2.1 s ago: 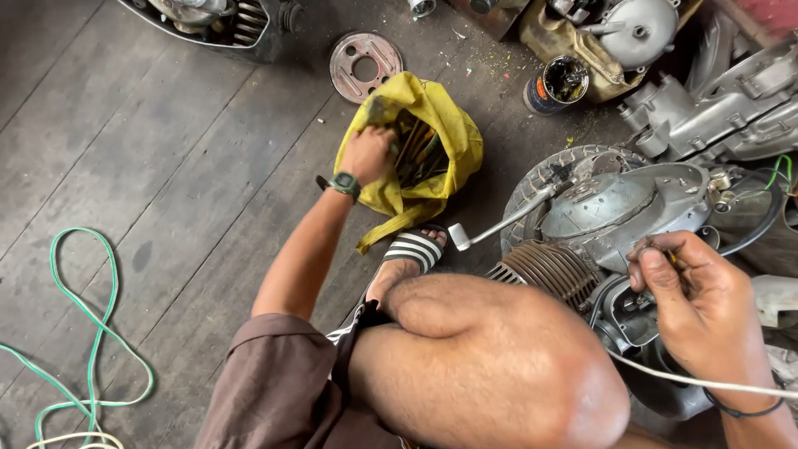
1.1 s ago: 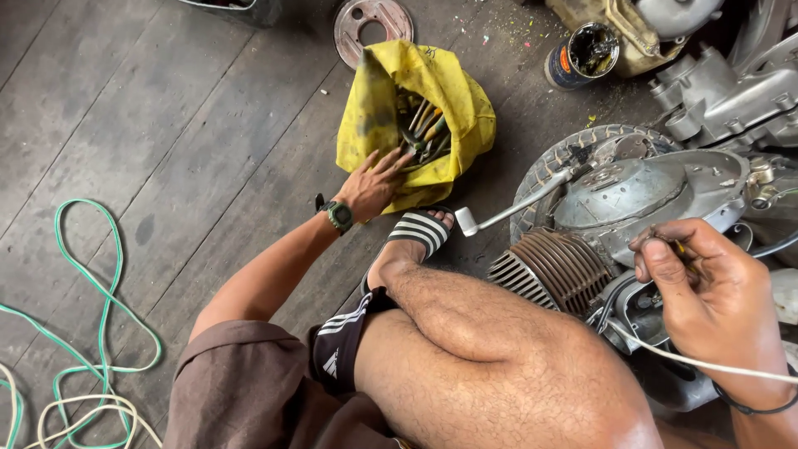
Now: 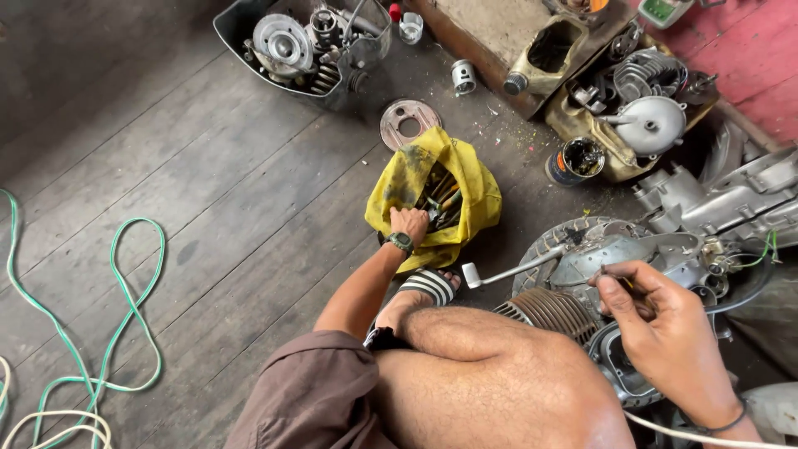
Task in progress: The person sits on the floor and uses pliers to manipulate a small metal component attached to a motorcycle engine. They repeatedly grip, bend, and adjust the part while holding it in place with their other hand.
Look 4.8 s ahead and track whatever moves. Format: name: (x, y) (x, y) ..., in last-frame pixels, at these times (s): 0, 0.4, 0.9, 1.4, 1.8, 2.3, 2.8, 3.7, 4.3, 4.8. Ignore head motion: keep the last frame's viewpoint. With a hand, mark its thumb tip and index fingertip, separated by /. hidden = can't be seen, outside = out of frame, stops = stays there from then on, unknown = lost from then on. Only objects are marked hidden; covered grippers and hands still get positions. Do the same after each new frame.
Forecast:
pliers with green and yellow handles: hidden hidden hidden hidden hidden hidden hidden (397, 216) (449, 230) (527, 249)
thin metal pin: (583, 283) (588, 290) (601, 290) (601, 293) (584, 296) (584, 257) (582, 284) (622, 287) (607, 271) (593, 255)
small brass tube: hidden hidden hidden hidden hidden hidden (625, 280) (673, 299) hidden hidden
left hand: (421, 216)/(416, 226) (415, 225)/(413, 227) (417, 218)/(416, 220) (425, 217)/(419, 225) (419, 225)/(415, 229) (436, 219)/(423, 221) (428, 230)/(423, 230) (408, 219)/(399, 219) (528, 183)/(534, 197) (595, 254)/(610, 227)
right hand: (603, 291)/(596, 285) (610, 301)/(599, 294) (621, 304)/(613, 297) (623, 306)/(615, 302) (602, 309)/(597, 308) (600, 268)/(601, 265) (602, 285)/(597, 283) (636, 294)/(627, 294) (665, 276)/(639, 278) (608, 262)/(592, 267)

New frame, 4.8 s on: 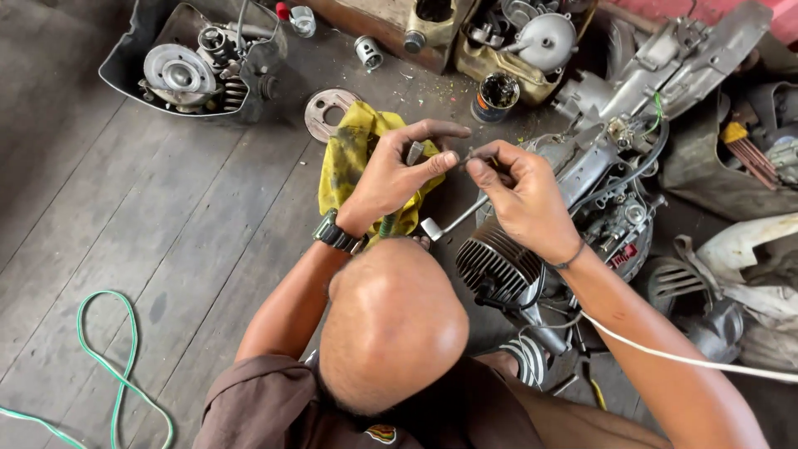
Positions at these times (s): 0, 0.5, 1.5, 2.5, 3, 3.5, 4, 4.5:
pliers with green and yellow handles: (405, 178) (386, 170) (315, 148) (332, 177) (320, 165) (325, 160) (324, 177) (326, 165)
left hand: (460, 160)/(466, 132) (428, 159)/(431, 155) (349, 115)/(353, 116) (363, 148)/(362, 149) (350, 139)/(341, 135) (351, 136)/(338, 132) (355, 151)/(355, 148) (367, 121)/(366, 118)
right hand: (474, 162)/(467, 172) (456, 173)/(449, 177) (426, 256)/(431, 252) (443, 273)/(445, 270) (459, 269)/(463, 258) (455, 256)/(459, 259) (451, 251)/(458, 252) (400, 263)/(401, 254)

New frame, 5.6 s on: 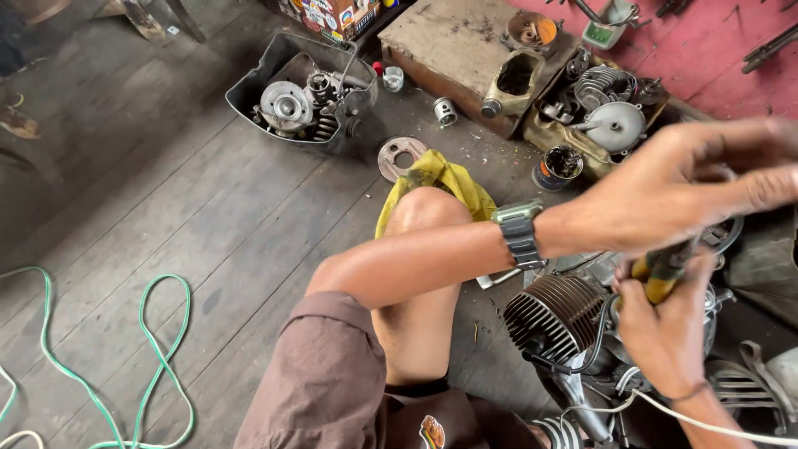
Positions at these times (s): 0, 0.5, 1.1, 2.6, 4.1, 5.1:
pliers with green and yellow handles: (667, 259) outside (757, 368) (734, 387) (725, 391) (721, 399)
thin metal pin: hidden hidden (681, 336) (661, 333) (646, 341) (645, 348)
left hand: (786, 191)/outside (697, 304)/(684, 298) (678, 324)/(683, 332) (647, 316)/(622, 332) (644, 327)/(617, 342) (647, 331)/(616, 339)
right hand: (629, 283)/(662, 254) (724, 339)/(720, 324) (689, 348)/(685, 345) (765, 401)/(772, 340) (747, 408)/(746, 338) (732, 409)/(738, 354)

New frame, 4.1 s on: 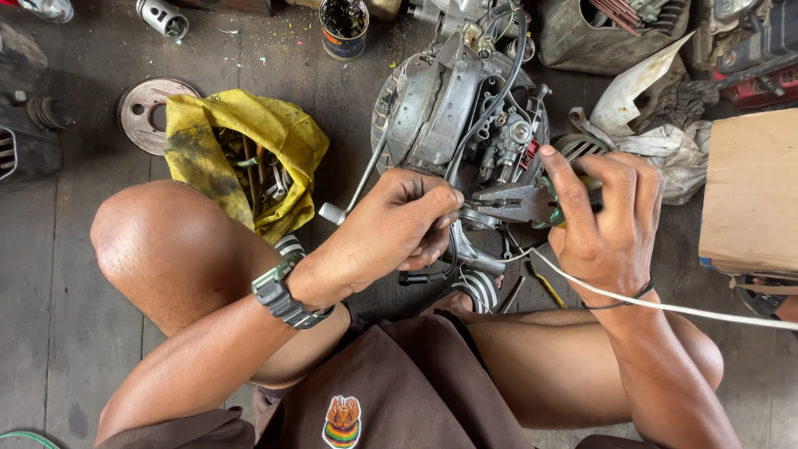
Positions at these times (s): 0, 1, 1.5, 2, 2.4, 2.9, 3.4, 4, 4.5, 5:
pliers with green and yellow handles: (551, 203) (552, 208) (550, 209) (546, 204) (532, 200) (493, 187) (484, 179) (499, 192) (472, 229) (466, 234)
thin metal pin: (469, 207) (472, 212) (471, 210) (466, 205) (463, 203) (422, 198) (410, 195) (398, 182) (400, 182) (413, 188)
left hand: (456, 201)/(439, 238) (459, 206)/(435, 236) (459, 204)/(435, 234) (453, 200)/(426, 231) (442, 206)/(424, 241) (397, 210)/(381, 246) (383, 204)/(368, 243) (391, 193)/(384, 227) (391, 192)/(387, 212) (408, 210)/(396, 206)
right hand: (573, 203)/(546, 145) (565, 208)/(548, 161) (561, 214)/(537, 164) (567, 195)/(539, 142) (550, 208)/(527, 148) (521, 191)/(477, 141) (512, 175)/(465, 130) (487, 197)/(465, 146) (461, 254)/(455, 260) (458, 262)/(459, 260)

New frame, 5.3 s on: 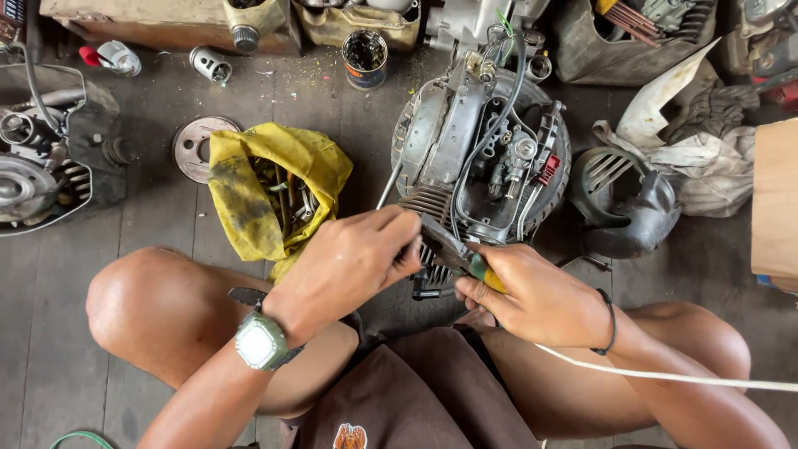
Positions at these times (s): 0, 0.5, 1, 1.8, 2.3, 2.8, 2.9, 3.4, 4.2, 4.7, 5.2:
pliers with green and yellow handles: (474, 263) (480, 237) (480, 235) (486, 233) (491, 243) (487, 244) (487, 243) (486, 245) (492, 274) (484, 271) (480, 271)
thin metal pin: (420, 224) (439, 242) (409, 225) (419, 211) (446, 224) (445, 221) (445, 219) (440, 218) hidden hidden hidden
left hand: (408, 242)/(401, 237) (427, 252)/(422, 248) (396, 247)/(403, 246) (406, 229)/(413, 235) (431, 243)/(422, 248) (437, 237)/(431, 238) (436, 234)/(430, 236) (427, 236)/(430, 228) (450, 271)/(439, 290) (460, 263)/(439, 280) (449, 262)/(447, 254)
right hand: (465, 286)/(470, 285) (462, 253)/(469, 277) (469, 249)/(475, 237) (476, 242)/(472, 194) (481, 253)/(476, 205) (480, 254)/(478, 212) (479, 253)/(477, 212) (479, 257)/(473, 217) (472, 274)/(466, 263) (470, 276)/(468, 256) (463, 279)/(465, 257)

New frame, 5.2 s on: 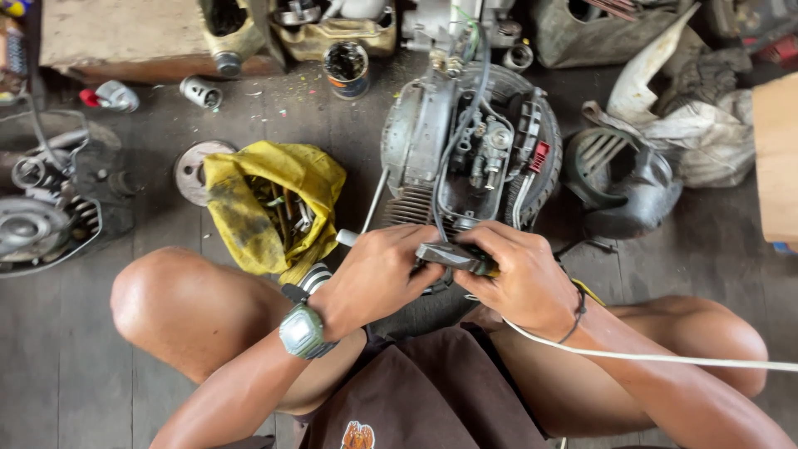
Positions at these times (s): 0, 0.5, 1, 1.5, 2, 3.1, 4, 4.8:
pliers with green and yellow handles: (471, 262) (470, 260) (463, 255) (454, 252) (473, 269) (474, 276) (470, 262) (491, 246)
left hand: (439, 254)/(436, 247) (430, 254)/(428, 245) (410, 267)/(396, 266) (394, 276)/(391, 277) (438, 269)/(431, 264) (454, 269)/(438, 268) (451, 257)/(435, 253) (426, 222)/(428, 250)
right hand: (455, 270)/(456, 248) (442, 260)/(450, 255) (442, 265)/(441, 251) (434, 262)/(432, 250) (440, 269)/(452, 269) (442, 284)/(465, 257) (449, 262)/(463, 242) (474, 239)/(471, 273)

